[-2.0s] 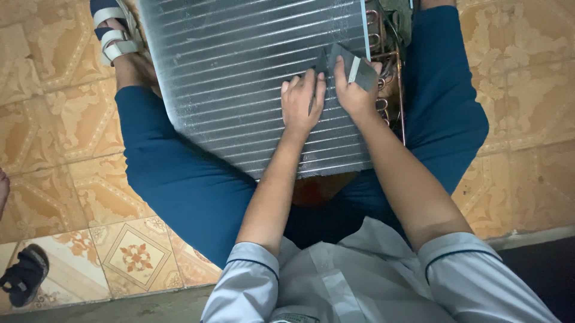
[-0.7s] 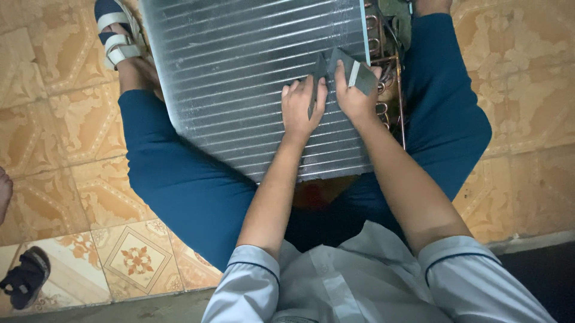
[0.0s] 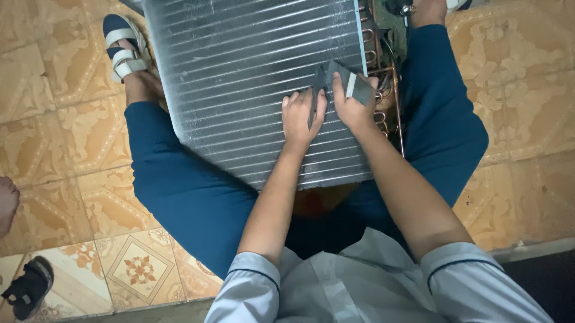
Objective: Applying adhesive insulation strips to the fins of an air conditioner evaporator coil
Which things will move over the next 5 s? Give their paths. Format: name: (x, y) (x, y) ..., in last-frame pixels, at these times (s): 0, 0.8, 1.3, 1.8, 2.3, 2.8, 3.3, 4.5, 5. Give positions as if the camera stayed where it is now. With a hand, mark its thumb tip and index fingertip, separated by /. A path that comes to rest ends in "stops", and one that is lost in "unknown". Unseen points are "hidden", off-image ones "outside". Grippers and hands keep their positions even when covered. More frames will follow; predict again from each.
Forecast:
grey metal strip with white band: (350, 83) (354, 84) (349, 83) (349, 85) (349, 84) (349, 87) (357, 84) (370, 84) (373, 93)
right hand: (334, 77)/(341, 91) (341, 76)/(342, 80) (332, 76)/(339, 91) (333, 77)/(341, 91) (332, 77)/(342, 91) (330, 79)/(339, 93) (339, 75)/(346, 90) (344, 72)/(356, 81) (354, 80)/(356, 94)

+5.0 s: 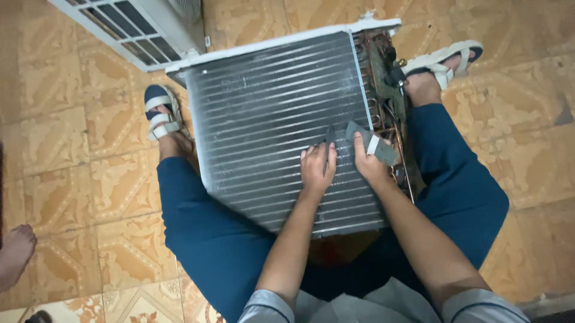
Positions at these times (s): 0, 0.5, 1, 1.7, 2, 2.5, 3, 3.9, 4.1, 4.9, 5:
plain grey metal strip: (328, 149) (327, 147) (315, 154) (259, 175) (243, 183) (220, 194) (209, 204) (213, 188) (212, 182) (154, 242) (107, 312)
grey metal strip with white band: (373, 144) (367, 142) (366, 146) (361, 143) (356, 143) (357, 160) stops
left hand: (333, 145)/(330, 156) (333, 144)/(330, 157) (319, 151)/(320, 154) (263, 170)/(257, 165) (246, 180)/(239, 176) (222, 193)/(206, 182) (211, 197)/(214, 209) (214, 187)/(216, 195) (214, 179)/(214, 180) (160, 245)/(158, 229) (127, 300)/(123, 257)
right hand: (356, 134)/(358, 145) (349, 132)/(356, 142) (350, 134)/(356, 141) (347, 134)/(355, 141) (340, 157)/(356, 162) (371, 164)/(395, 166) (380, 185)/(396, 202) (383, 181)/(392, 196) (383, 176)/(392, 191) (400, 182)/(410, 188) (411, 187)/(413, 184)

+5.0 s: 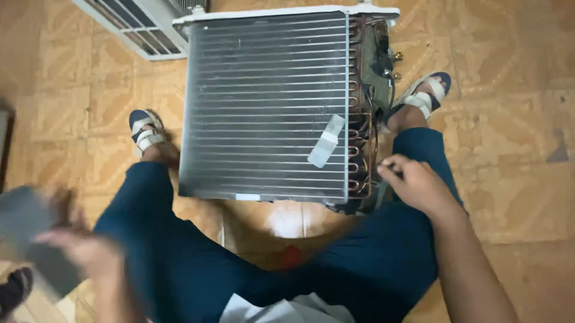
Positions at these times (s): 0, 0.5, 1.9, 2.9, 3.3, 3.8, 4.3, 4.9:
plain grey metal strip: (38, 240) hidden (45, 82) (216, 91) (268, 104) (283, 100) (267, 100) (295, 98)
grey metal strip with white band: (326, 141) (326, 141) (326, 141) (326, 141) (326, 141) (332, 138) (328, 133) (345, 107)
left hand: (58, 231)/(70, 194) outside/(21, 203) (30, 94)/(56, 89) (220, 87)/(226, 86) (270, 100)/(280, 107) (286, 99)/(293, 99) (269, 108)/(277, 94) (301, 96)/(299, 113)
right hand: (380, 174)/(385, 173) (382, 188)/(383, 180) (349, 128)/(349, 116) (358, 139)/(353, 116) (367, 143)/(335, 125) (351, 141)/(337, 131) (354, 150)/(343, 142) (351, 127)/(354, 119)

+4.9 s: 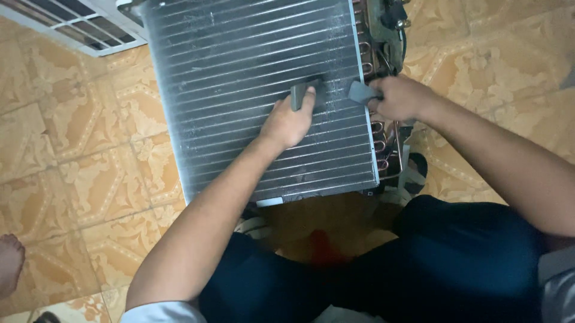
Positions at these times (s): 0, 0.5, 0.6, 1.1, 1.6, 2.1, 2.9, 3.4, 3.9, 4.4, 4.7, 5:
plain grey metal strip: (305, 93) (296, 95) (296, 98) (304, 108) (306, 122) (302, 131) (309, 135) (310, 134) (306, 136) (307, 123) (306, 133) (304, 134)
grey metal strip with white band: (368, 93) (366, 82) (368, 84) (367, 97) (373, 107) (366, 118) (357, 126) (358, 129) (360, 131) (363, 118) (363, 120) (362, 122)
left hand: (315, 91)/(311, 108) (302, 97)/(308, 80) (313, 100)/(306, 89) (307, 114)/(300, 113) (305, 129)/(302, 106) (306, 123)/(305, 121) (311, 132)/(307, 129) (315, 133)/(311, 128) (310, 133)/(310, 132) (306, 122)/(306, 120) (309, 128)/(305, 126) (308, 130)/(305, 125)
right hand: (370, 112)/(370, 102) (368, 87)/(367, 76) (366, 91)/(369, 80) (365, 102)/(366, 95) (364, 105)/(363, 105) (355, 113)/(356, 117) (345, 122)/(353, 129) (344, 125)/(354, 128) (347, 124)/(352, 130) (351, 114)/(347, 113) (348, 112)/(344, 114) (346, 112)/(345, 120)

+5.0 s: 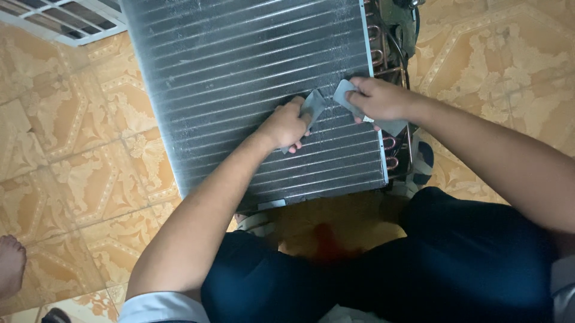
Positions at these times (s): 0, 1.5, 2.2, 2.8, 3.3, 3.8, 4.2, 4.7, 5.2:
plain grey metal strip: (304, 120) (312, 124) (326, 164) (316, 171) (320, 167) (328, 161) (326, 153) (320, 139) (310, 100)
grey metal strip with white band: (369, 108) (358, 117) (384, 82) (379, 60) (374, 51) (371, 73) (373, 94) (377, 81) (388, 70)
left hand: (307, 116)/(304, 109) (315, 122)/(310, 111) (334, 164)/(340, 154) (325, 172)/(330, 164) (327, 169)/(330, 159) (321, 167)/(333, 154) (319, 161)/(325, 149) (319, 142)/(315, 123) (300, 104)/(309, 77)
right hand: (349, 94)/(348, 103) (340, 111)/(341, 120) (365, 75)/(364, 67) (361, 50)/(361, 49) (359, 37)/(365, 41) (371, 74)/(373, 74) (366, 99)/(369, 104) (358, 75)/(358, 76) (370, 64)/(368, 56)

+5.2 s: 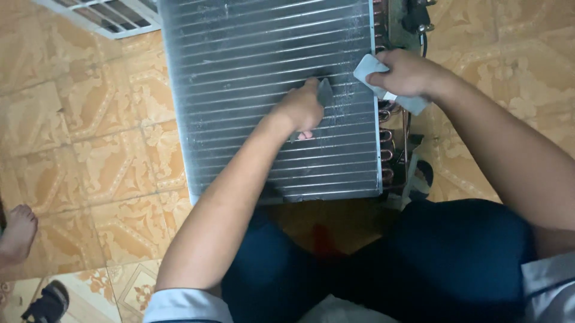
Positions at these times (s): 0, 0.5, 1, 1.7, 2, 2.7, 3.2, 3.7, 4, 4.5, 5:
plain grey metal strip: (314, 106) (318, 108) (315, 111) (317, 109) (313, 106) (319, 107) (321, 113) (325, 114) (335, 103) (334, 113) (336, 107)
grey metal strip with white band: (390, 85) (382, 97) (375, 105) (370, 109) (373, 109) (369, 108) (378, 108) (385, 104) (389, 103) (387, 106) (384, 107)
left hand: (305, 108)/(315, 85) (320, 102)/(318, 89) (315, 110)/(314, 92) (312, 109)/(312, 92) (310, 107)/(310, 92) (318, 109)/(317, 90) (322, 111)/(321, 93) (324, 114)/(325, 94) (332, 108)/(335, 82) (336, 109)/(342, 91) (338, 104)/(340, 88)
right hand: (373, 79)/(372, 72) (363, 88)/(358, 90) (355, 94)/(358, 97) (345, 100)/(351, 101) (348, 99)/(356, 99) (350, 95)/(358, 104) (352, 89)/(358, 98) (366, 87)/(364, 97) (369, 90)/(368, 94) (370, 93)/(368, 98) (367, 93)/(366, 99)

